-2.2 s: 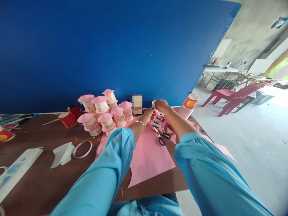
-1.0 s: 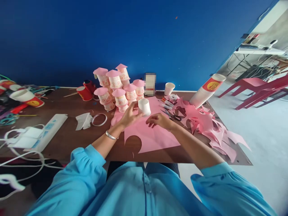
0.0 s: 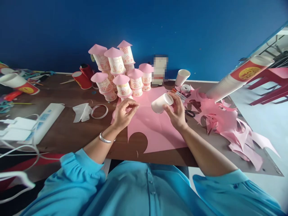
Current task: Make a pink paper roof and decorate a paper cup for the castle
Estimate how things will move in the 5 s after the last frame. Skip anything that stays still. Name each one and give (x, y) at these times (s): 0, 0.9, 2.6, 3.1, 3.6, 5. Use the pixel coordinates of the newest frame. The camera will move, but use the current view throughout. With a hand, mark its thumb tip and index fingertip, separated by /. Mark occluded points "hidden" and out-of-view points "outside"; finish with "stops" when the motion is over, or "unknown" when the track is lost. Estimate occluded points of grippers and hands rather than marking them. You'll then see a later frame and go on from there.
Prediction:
white paper cup: (162, 103) (147, 112) (147, 118) stops
white marker with orange end: (179, 96) (179, 96) hidden hidden (178, 92) (157, 118)
white marker with red cap: (180, 94) (180, 94) (176, 92) (177, 83) (175, 88) (166, 107)
left hand: (139, 107)/(139, 106) (148, 117)/(146, 102) (147, 128)/(150, 108) (147, 123)/(149, 107) (147, 123)/(149, 107) (141, 116)/(139, 121)
right hand: (164, 105)/(167, 94) (158, 108)/(156, 102) (175, 94)/(177, 92) (176, 89)/(180, 84) (175, 92)/(180, 89) (157, 124)/(153, 117)

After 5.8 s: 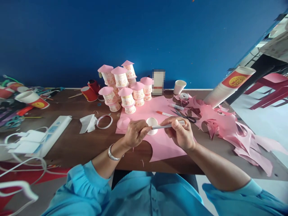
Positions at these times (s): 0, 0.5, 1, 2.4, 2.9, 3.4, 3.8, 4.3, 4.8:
white paper cup: (152, 125) (152, 125) (152, 125) (153, 120) (157, 117) (151, 116) (151, 118) stops
white marker with orange end: (167, 125) (188, 108) (146, 127) (165, 113) (170, 111) (177, 114) (182, 126) (175, 135) (174, 135)
orange marker cap: (149, 128) (144, 123) hidden hidden hidden (166, 117) stops
left hand: (150, 128)/(145, 134) (142, 120)/(135, 129) (139, 125)/(138, 133) (155, 122)/(155, 116) (160, 130)/(163, 115) (155, 127)/(156, 115) (157, 129)/(156, 113) (158, 131)/(157, 113) (158, 132)/(158, 114)
right hand: (172, 122)/(160, 126) (179, 110)/(177, 108) (147, 131)/(139, 130) (153, 135)/(160, 113) (158, 127)/(165, 112) (171, 120)/(171, 113) (176, 126)/(173, 122) (164, 129)/(165, 131) (164, 129)/(165, 131)

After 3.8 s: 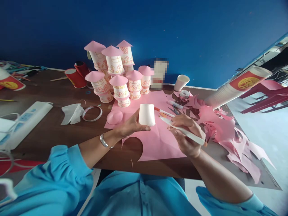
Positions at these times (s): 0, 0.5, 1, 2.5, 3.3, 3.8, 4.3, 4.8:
white marker with orange end: (183, 131) (172, 139) (171, 139) (171, 136) (171, 139) (171, 140) (173, 136) (172, 139)
right hand: (175, 130)/(172, 125) (160, 131)/(160, 134) (160, 131)/(160, 133) (159, 132)/(160, 129) (159, 131)/(158, 133) (159, 132)/(160, 137) (161, 130)/(161, 128) (160, 131)/(160, 132)

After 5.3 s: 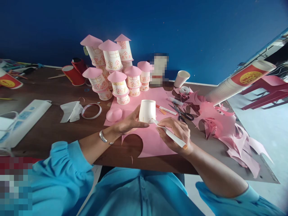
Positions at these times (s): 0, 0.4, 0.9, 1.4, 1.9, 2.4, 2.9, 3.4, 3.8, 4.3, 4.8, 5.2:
left hand: (151, 126)/(154, 111) (151, 127)/(154, 109) (147, 120)/(154, 106) (149, 124)/(152, 105) (149, 125)/(151, 106) (150, 126)/(152, 107) (147, 123)/(152, 106) (149, 126)/(155, 108) (150, 126)/(154, 107) (150, 126)/(153, 112) (150, 127)/(154, 111) (147, 122)/(153, 108)
right hand: (159, 126)/(158, 128) (159, 127)/(159, 132) (161, 125)/(161, 119) (158, 128)/(159, 125) (158, 127)/(157, 128) (157, 127)/(157, 128) (161, 127)/(162, 124) (158, 129)/(158, 126) (158, 128)/(158, 129) (158, 127)/(157, 129) (158, 127)/(158, 132) (162, 127)/(162, 121)

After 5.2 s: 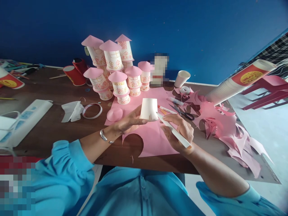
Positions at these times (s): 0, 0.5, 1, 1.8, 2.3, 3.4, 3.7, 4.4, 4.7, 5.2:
white marker with orange end: (174, 131) (173, 134) (170, 136) (169, 135) (173, 136) (170, 138) (169, 138) (170, 138) (173, 134) (172, 134)
left hand: (147, 122)/(153, 107) (149, 125)/(154, 112) (150, 126)/(154, 109) (151, 126)/(155, 115) (149, 126)/(154, 110) (150, 127)/(154, 112) (151, 128)/(155, 112) (151, 128)/(152, 113) (149, 125)/(154, 110) (149, 126)/(154, 109)
right hand: (162, 126)/(163, 121) (160, 128)/(160, 124) (158, 129)/(157, 130) (157, 128)/(157, 129) (161, 128)/(160, 128) (157, 130)/(157, 130) (156, 130)/(156, 130) (158, 130)/(157, 133) (161, 128)/(160, 125) (160, 128)/(160, 127)

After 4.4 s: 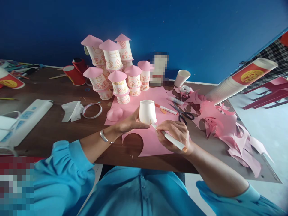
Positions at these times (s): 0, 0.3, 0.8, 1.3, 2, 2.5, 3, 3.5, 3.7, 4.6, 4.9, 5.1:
left hand: (151, 128)/(152, 112) (149, 125)/(154, 109) (149, 125)/(154, 108) (151, 128)/(157, 113) (152, 124)/(152, 106) stops
right hand: (158, 129)/(157, 132) (161, 127)/(160, 125) (160, 127)/(160, 126) (158, 129)/(158, 130) (157, 129)/(155, 129) stops

